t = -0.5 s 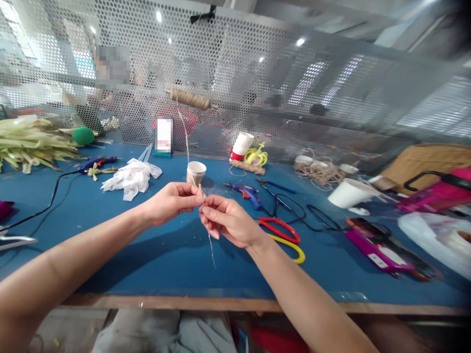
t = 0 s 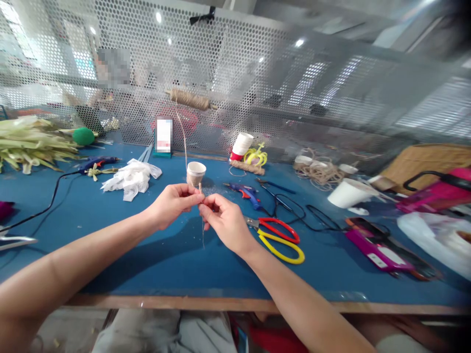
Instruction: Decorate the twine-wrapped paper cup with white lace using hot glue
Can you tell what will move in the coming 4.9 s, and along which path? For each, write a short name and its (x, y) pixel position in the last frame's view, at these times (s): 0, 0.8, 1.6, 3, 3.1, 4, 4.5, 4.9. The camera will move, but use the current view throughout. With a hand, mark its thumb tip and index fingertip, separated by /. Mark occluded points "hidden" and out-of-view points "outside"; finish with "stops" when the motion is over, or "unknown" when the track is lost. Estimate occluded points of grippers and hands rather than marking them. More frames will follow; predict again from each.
thin twisted wire stem: (202, 216) (198, 220) (203, 229) (202, 232) (201, 231) (199, 230) stops
jute twine strand: (185, 147) (180, 153) stops
left hand: (206, 195)/(199, 199) (208, 208)/(201, 211) (205, 211)/(202, 214) (209, 215)/(204, 216) (209, 214)/(202, 216) (209, 218)/(204, 216) (209, 214)/(201, 217) (207, 209)/(199, 211)
right hand: (200, 205)/(203, 210) (203, 200)/(207, 203) (205, 201)/(205, 205) (204, 201)/(209, 207) (203, 201)/(209, 208) (203, 202)/(208, 208) (212, 195)/(202, 196) (215, 187)/(218, 201)

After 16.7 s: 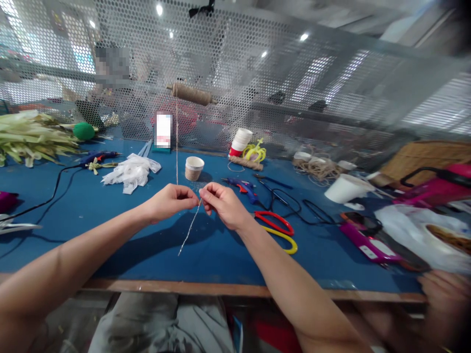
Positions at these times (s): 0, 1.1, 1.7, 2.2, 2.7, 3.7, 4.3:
left hand: (198, 203)/(196, 207) (197, 205)/(194, 210) (202, 205)/(194, 211) (199, 206)/(194, 211) (200, 207)/(196, 211) (205, 211)/(198, 214) (204, 210)/(199, 212)

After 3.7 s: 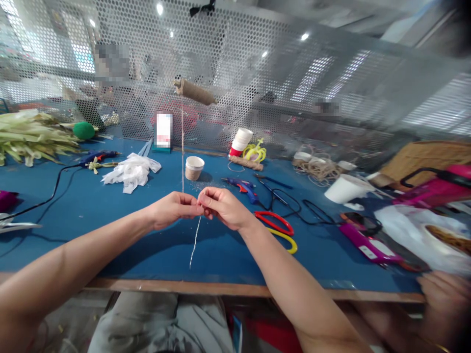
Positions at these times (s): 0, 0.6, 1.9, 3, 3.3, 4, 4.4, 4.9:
thin twisted wire stem: (199, 224) (196, 221) (196, 218) (194, 217) stops
jute twine strand: (183, 150) (181, 150) (177, 149) (172, 150) (174, 150) stops
left hand: (205, 211)/(197, 214) (204, 210)/(199, 212) (201, 209)/(199, 212) (198, 204)/(193, 210) stops

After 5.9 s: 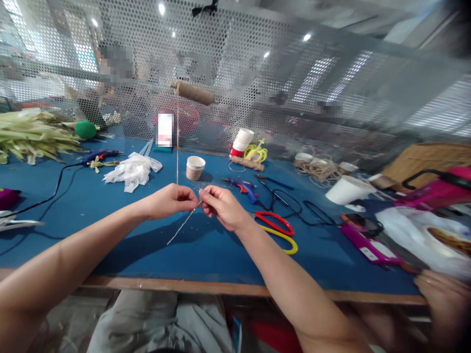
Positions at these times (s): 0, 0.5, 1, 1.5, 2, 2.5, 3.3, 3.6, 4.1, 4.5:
left hand: (199, 206)/(194, 210) (201, 206)/(195, 213) (199, 208)/(193, 210) (198, 205)/(192, 209) (195, 205)/(189, 208) (196, 205)/(195, 206) (197, 206)/(192, 207) (203, 201)/(193, 204) (197, 198)/(191, 201) (201, 196)/(193, 200)
right hand: (196, 192)/(204, 200) (197, 194)/(202, 201) (196, 194)/(202, 201) (195, 193)/(202, 201) (194, 193)/(200, 203) (197, 193)/(201, 198) (195, 191)/(202, 198) (196, 190)/(200, 196) (190, 187)/(199, 195) (194, 183)/(199, 191)

